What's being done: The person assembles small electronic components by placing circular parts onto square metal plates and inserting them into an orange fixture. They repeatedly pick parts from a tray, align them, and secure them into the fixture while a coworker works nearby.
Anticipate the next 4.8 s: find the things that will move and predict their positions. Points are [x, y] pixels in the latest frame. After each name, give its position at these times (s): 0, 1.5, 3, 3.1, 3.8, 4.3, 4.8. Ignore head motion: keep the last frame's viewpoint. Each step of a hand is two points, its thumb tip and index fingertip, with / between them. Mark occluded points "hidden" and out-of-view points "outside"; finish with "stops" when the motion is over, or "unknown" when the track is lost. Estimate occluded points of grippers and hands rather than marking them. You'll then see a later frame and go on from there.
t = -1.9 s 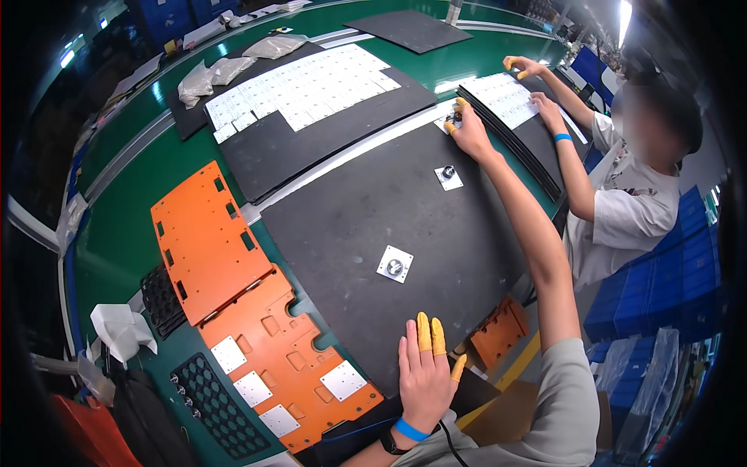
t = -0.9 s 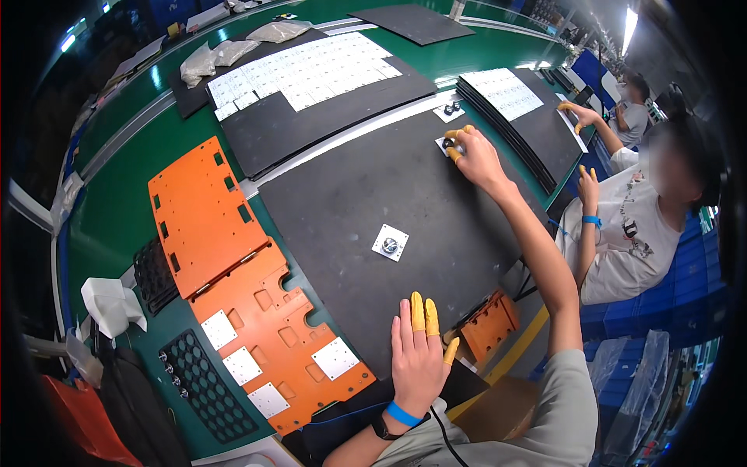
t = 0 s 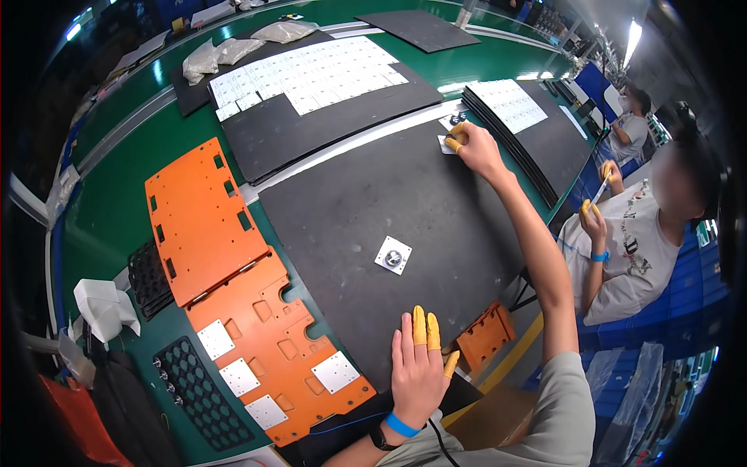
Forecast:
square metal plate with black round part: [451, 142] [447, 125] stops
square metal plate with black round part: [393, 255] [393, 254] [435, 130] stops
square metal plate with black round part: [239, 377] [239, 377] [239, 377] [239, 377] [239, 377] [241, 363] [249, 355]
left hand: [453, 354]/[427, 321] [451, 356]/[430, 321] [449, 351]/[430, 321] [453, 349]/[433, 318] [233, 393]/[227, 396] [224, 366]/[222, 369] [237, 362]/[258, 360]
right hand: [448, 142]/[455, 136] [399, 263]/[404, 242] [442, 133]/[442, 118] [437, 134]/[437, 117] [345, 349]/[366, 347] [342, 344]/[367, 349] [345, 336]/[356, 345]

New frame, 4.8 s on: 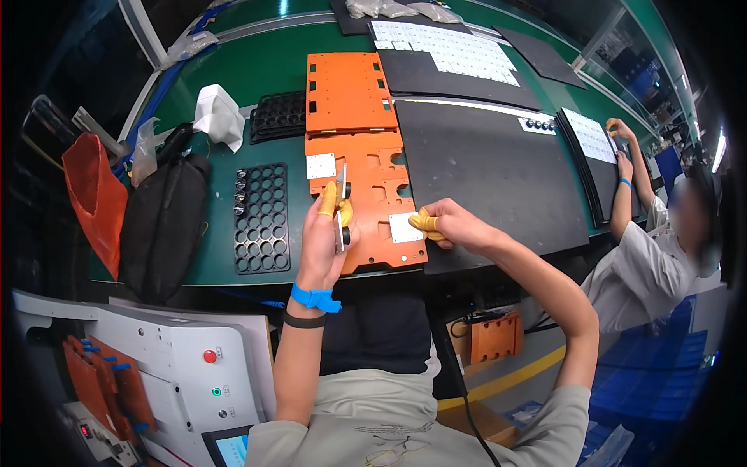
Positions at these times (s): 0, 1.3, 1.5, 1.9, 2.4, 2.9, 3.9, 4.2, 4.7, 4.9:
square metal plate with black round part: [406, 228] [507, 157] [520, 135] [519, 119] stops
square metal plate with black round part: [344, 184] [327, 203] [326, 208] [322, 218] [321, 218] [321, 218] [375, 208] [420, 201] [510, 124] [509, 123]
square metal plate with black round part: [342, 235] [326, 255] [324, 261] [319, 274] [319, 273] [319, 271] [363, 266] [402, 270] [381, 260] [381, 255]
left hand: [331, 186]/[347, 193] [312, 206]/[327, 210] [313, 215]/[324, 214] [311, 230]/[317, 218] [309, 231]/[317, 218] [308, 231]/[316, 221] [371, 227]/[381, 233] [393, 208]/[412, 211] [377, 214]/[396, 208] [382, 210]/[399, 210]
right hand: [414, 222]/[418, 235] [510, 166]/[517, 157] [521, 145]/[527, 137] [522, 130]/[527, 123] [525, 129]/[531, 118] [533, 138]/[538, 122] [391, 231]/[403, 203] [428, 213]/[436, 191] [510, 131]/[519, 125] [508, 129]/[518, 122]

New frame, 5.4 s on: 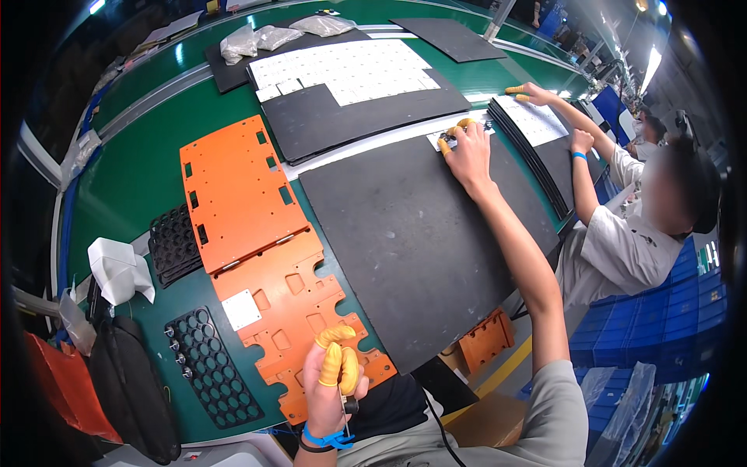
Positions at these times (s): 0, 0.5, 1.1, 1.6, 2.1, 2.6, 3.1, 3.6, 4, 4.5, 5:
square metal plate with black round part: [348, 409] [348, 408] [336, 386] [388, 331] [432, 145] [429, 141] [437, 141] stops
square metal plate with black round part: [240, 309] [240, 309] [240, 309] [240, 309] [240, 309] [241, 309] [256, 362] [378, 352] [425, 157] [424, 145] [424, 143]
left hand: [330, 345]/[348, 330] [330, 345]/[349, 335] [322, 336]/[348, 316] [304, 346]/[297, 322] [229, 315]/[218, 316] [231, 312]/[225, 316] [260, 343]/[279, 345] [366, 353]/[358, 344] [362, 351]/[357, 344] [370, 359]/[361, 352] [374, 364]/[367, 358]
right hand: [443, 144]/[451, 132] [444, 142]/[452, 130] [370, 388]/[371, 350] [403, 328]/[408, 311] [436, 150]/[440, 136] [432, 145]/[436, 131] [386, 231]/[389, 212] [383, 334]/[391, 311] [424, 158]/[432, 144] [420, 144]/[429, 135] [357, 109]/[388, 86]

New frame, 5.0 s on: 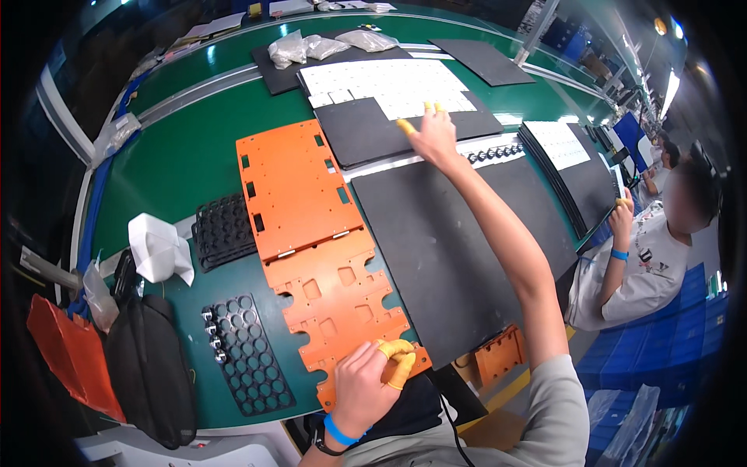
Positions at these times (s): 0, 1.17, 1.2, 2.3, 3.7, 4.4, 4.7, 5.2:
bunch of white square plates: [399, 110] [385, 133] [385, 135] [373, 196] [389, 186] [362, 258] [374, 268] [392, 272]
left hand: [411, 357]/[405, 350] [401, 356]/[398, 342] [402, 357]/[399, 342] [392, 340]/[392, 330] [381, 325]/[382, 320] [335, 213]/[375, 217] [365, 225]/[388, 240] [384, 230]/[406, 246]
right hand: [400, 124]/[428, 105] [376, 147]/[391, 121] [381, 147]/[394, 125] [390, 212]/[387, 187] [398, 189]/[399, 174] [369, 266]/[373, 249] [378, 196]/[369, 178] [353, 199]/[346, 190]

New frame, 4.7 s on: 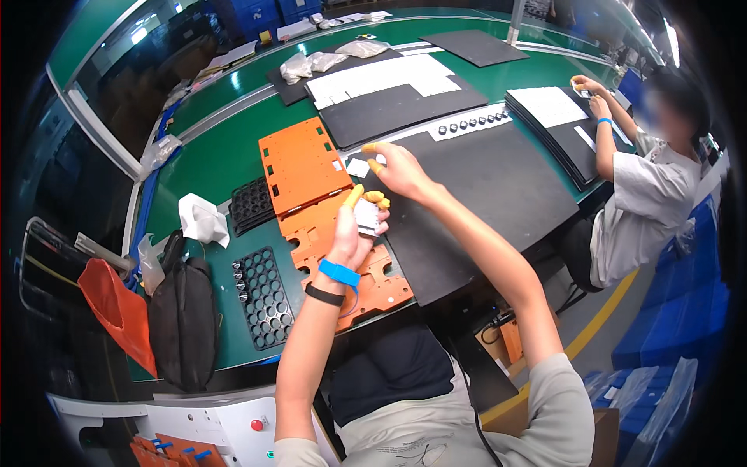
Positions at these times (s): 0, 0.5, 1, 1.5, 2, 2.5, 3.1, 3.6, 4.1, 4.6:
bunch of white square plates: [366, 217] [381, 218] [384, 218] [384, 217] [378, 217] [379, 217] [380, 217] [371, 204] [275, 288] [246, 345]
left hand: [358, 185]/[378, 196] [373, 187]/[392, 198] [377, 187]/[397, 199] [375, 187]/[395, 195] [371, 186]/[393, 195] [370, 188]/[390, 193] [374, 186]/[392, 193] [351, 178]/[376, 175] [251, 270]/[263, 256] [221, 346]/[226, 325]
right hand: [371, 165]/[364, 153] [358, 174]/[351, 167] [378, 161]/[376, 153] [370, 183]/[370, 161] [373, 168]/[366, 155] [392, 159]/[384, 148] [393, 145]/[390, 135] [375, 183]/[355, 164] [262, 284]/[258, 263] [249, 302]/[259, 282]

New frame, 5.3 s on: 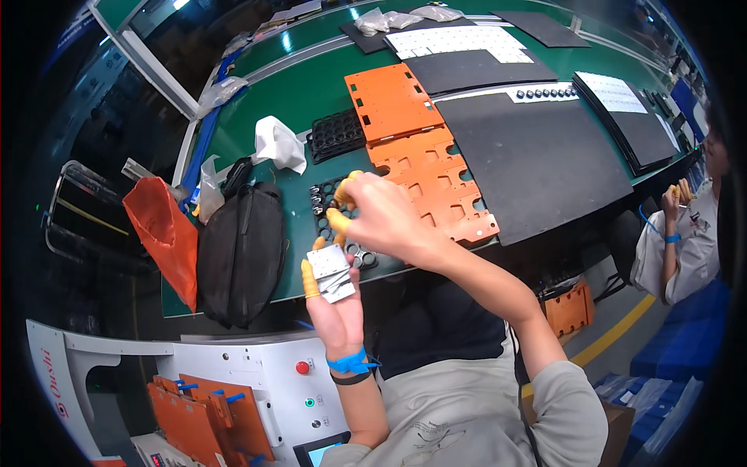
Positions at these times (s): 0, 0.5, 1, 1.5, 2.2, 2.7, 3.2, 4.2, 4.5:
bunch of white square plates: [331, 273] [395, 249] [404, 241] [415, 231] [424, 230] [423, 241] [434, 245] [425, 241] [429, 237]
small black round component: [336, 205] [407, 225] [420, 223] [443, 213] [451, 221] [444, 227] [459, 218] [441, 234] [443, 232]
left hand: [303, 265]/[319, 239] [365, 232]/[391, 211] [386, 226]/[400, 204] [392, 217]/[408, 195] [404, 218]/[416, 193] [398, 226]/[421, 202] [415, 230]/[427, 206] [423, 230]/[426, 213] [430, 224]/[433, 211]
right hand: [338, 215]/[349, 202] [420, 237]/[410, 215] [427, 233]/[422, 217] [446, 227]/[439, 204] [453, 235]/[446, 207] [448, 241]/[440, 216] [465, 229]/[453, 211] [447, 246]/[443, 220] [448, 247]/[449, 223]

